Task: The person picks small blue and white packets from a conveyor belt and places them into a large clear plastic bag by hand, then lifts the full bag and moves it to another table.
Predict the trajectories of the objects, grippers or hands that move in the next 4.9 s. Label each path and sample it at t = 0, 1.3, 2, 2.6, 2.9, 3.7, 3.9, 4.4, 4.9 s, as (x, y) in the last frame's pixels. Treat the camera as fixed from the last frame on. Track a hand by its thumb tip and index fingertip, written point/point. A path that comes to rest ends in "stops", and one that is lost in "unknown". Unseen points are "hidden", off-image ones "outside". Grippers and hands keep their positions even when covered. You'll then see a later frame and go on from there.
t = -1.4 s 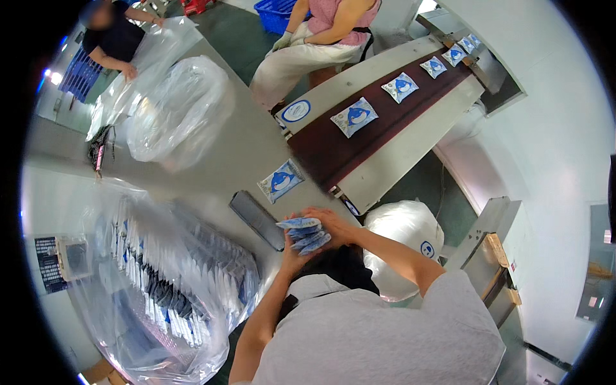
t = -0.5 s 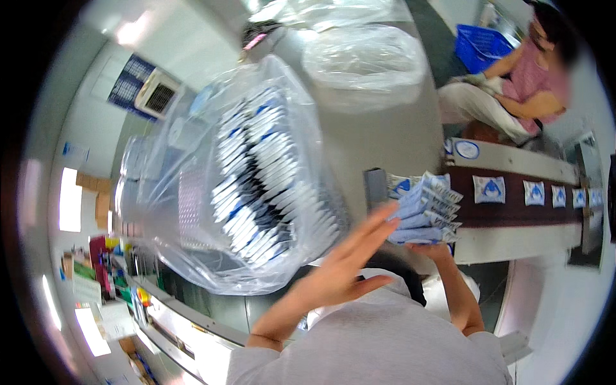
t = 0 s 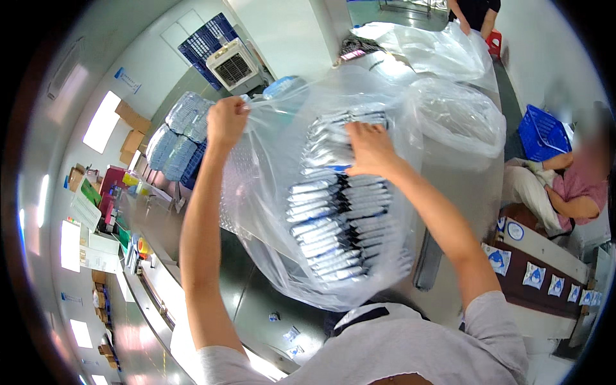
bunch of blue and white packets: hidden (471, 253) (453, 277) (449, 303) (448, 297) (357, 133) (307, 137) (315, 145) hidden
left hand: (244, 114)/(241, 107) (322, 288)/(323, 290) (446, 281)/(447, 282) (430, 317)/(446, 282) (421, 312)/(424, 300) (279, 78)/(277, 76) (287, 73)/(284, 72) (274, 92)/(271, 70) (324, 291)/(321, 293)
right hand: (348, 171)/(346, 132) (454, 275)/(455, 271) (447, 282)/(454, 258) (440, 308)/(459, 291) (436, 315)/(461, 297) (366, 162)/(376, 122) (323, 151)/(320, 122) (315, 169)/(325, 144) (429, 309)/(432, 307)

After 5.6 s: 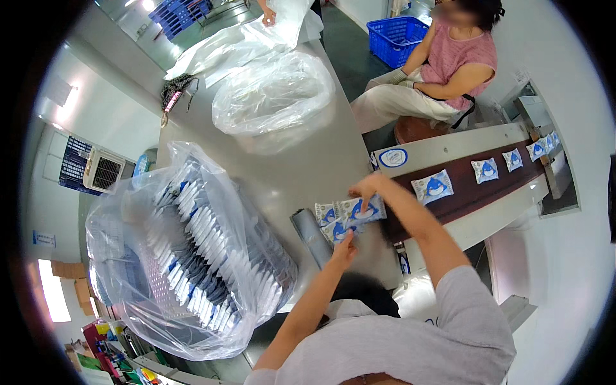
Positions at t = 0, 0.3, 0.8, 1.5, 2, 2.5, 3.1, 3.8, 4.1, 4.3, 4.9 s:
large clear plastic bag: (191, 255) (191, 255) (191, 255) (191, 255) (191, 255) (191, 255) (182, 245) (185, 248) (189, 253) stops
bunch of blue and white packets: (352, 216) (345, 234) (354, 262) (348, 260) (358, 257) (350, 259) (150, 201) (161, 196) (156, 206) stops
bunch of blue and white packets: hidden hidden hidden hidden hidden hidden hidden hidden hidden (348, 217) (360, 236)
left hand: (347, 232)/(350, 236) (338, 233)/(340, 235) (363, 277)/(341, 243) (351, 276)/(341, 250) (334, 234)/(330, 225) (305, 292)/(294, 269) (103, 181)/(98, 185) (109, 191)/(105, 182) (113, 298)/(110, 291) (207, 329)/(213, 331) (272, 335)/(277, 338)
right hand: (366, 214)/(350, 192) (351, 251)/(350, 219) (356, 278)/(358, 244) (355, 287)/(356, 261) (367, 283)/(359, 256) (361, 273)/(350, 241) (162, 217)/(149, 185) (162, 215)/(152, 187) (191, 231)/(182, 219) (313, 251)/(307, 244) (364, 243)/(365, 218)

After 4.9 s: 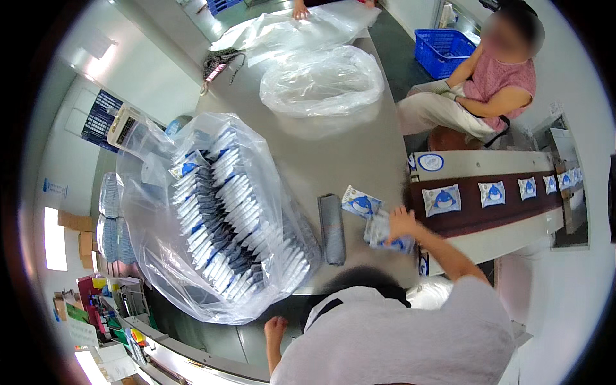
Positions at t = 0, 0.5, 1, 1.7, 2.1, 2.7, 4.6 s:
large clear plastic bag: (217, 217) (217, 217) (226, 225) (219, 212) (238, 217) stops
bunch of blue and white packets: (388, 232) (341, 221) (259, 258) hidden hidden hidden hidden
left hand: (279, 317)/(283, 322) (259, 271)/(249, 264) (308, 289)/(306, 277) (266, 254)/(266, 239) (304, 262)/(288, 245) (306, 263)/(289, 244) (260, 223)/(248, 216)
right hand: (390, 240)/(394, 216) (347, 244)/(345, 213) (291, 254)/(262, 231) (293, 286)/(286, 276) (385, 254)/(387, 251) (463, 202)/(458, 188) (271, 224)/(265, 208)

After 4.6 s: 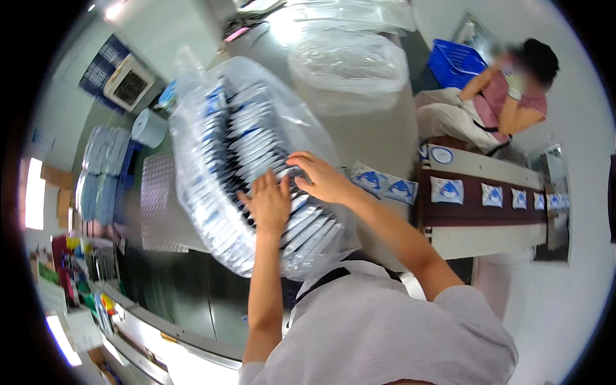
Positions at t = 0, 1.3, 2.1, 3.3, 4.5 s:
bunch of blue and white packets: hidden (409, 190) (417, 187) (252, 171) hidden
left hand: (283, 178)/(269, 169) (289, 193)/(272, 172) (291, 195)/(274, 175) (296, 213)/(290, 200) (254, 158)/(244, 146)
right hand: (297, 180)/(294, 163) (437, 190)/(438, 188) (422, 190)/(420, 179) (262, 183)/(246, 144) (377, 250)/(383, 249)

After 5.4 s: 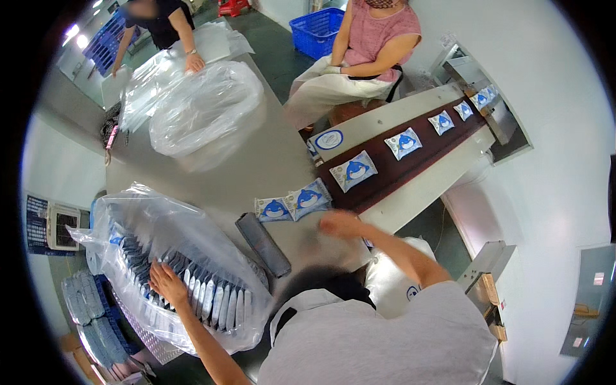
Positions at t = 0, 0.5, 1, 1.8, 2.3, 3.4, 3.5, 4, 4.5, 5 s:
large clear plastic bag: (178, 269) (178, 269) (178, 269) (157, 283) (172, 272) stops
bunch of blue and white packets: (309, 199) (309, 199) (316, 222) (120, 268) (149, 255) hidden hidden hidden hidden hidden
bunch of blue and white packets: hidden hidden hidden hidden hidden (301, 202) (301, 202) (301, 202) (301, 202) (311, 246)
left hand: (163, 264)/(154, 258) (165, 266)/(155, 260) (166, 266)/(156, 260) (94, 278)/(80, 287) (135, 235)/(133, 231) (146, 234)/(143, 235) (146, 232)/(143, 231) (153, 251)/(139, 241) stops
right hand: (325, 228)/(326, 227) (365, 168)/(359, 157) (324, 232)/(315, 207) (144, 271)/(110, 245) (162, 258)/(145, 239) (224, 239)/(222, 234) (284, 242)/(288, 238) (316, 221)/(316, 218) (352, 175)/(350, 166) (331, 250)/(320, 227)

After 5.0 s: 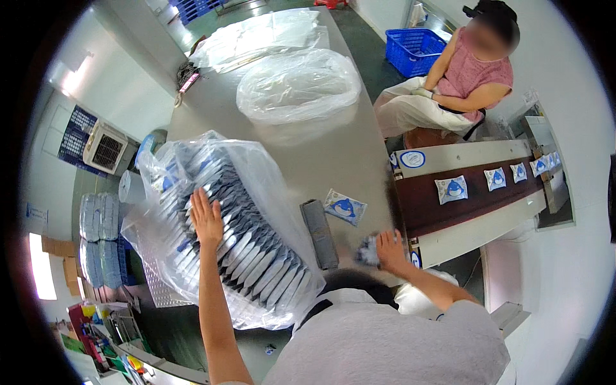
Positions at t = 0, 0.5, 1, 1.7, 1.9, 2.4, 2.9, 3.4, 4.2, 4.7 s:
large clear plastic bag: (223, 231) (223, 231) (202, 221) (217, 222) stops
bunch of blue and white packets: (373, 250) (275, 214) (185, 180) hidden hidden hidden hidden hidden hidden hidden
bunch of blue and white packets: hidden hidden hidden hidden (378, 205) (378, 205) (378, 205) (404, 196) (365, 259) (245, 187)
left hand: (216, 201)/(201, 188) (179, 144)/(192, 124) (158, 115)/(160, 115) (208, 164)/(202, 154) (198, 168)/(192, 157) (200, 163)/(195, 154) (194, 167)/(190, 155) (196, 172)/(191, 159) (202, 165)/(195, 154) (166, 114)/(174, 92)
right hand: (380, 260)/(380, 236) (324, 233)/(308, 206) (209, 191)/(197, 159) (285, 211)/(287, 201) (360, 247)/(365, 245) (364, 272)/(376, 267) (435, 185)/(430, 181) (409, 194)/(407, 186) (374, 272)/(377, 244) (241, 225)/(220, 190)

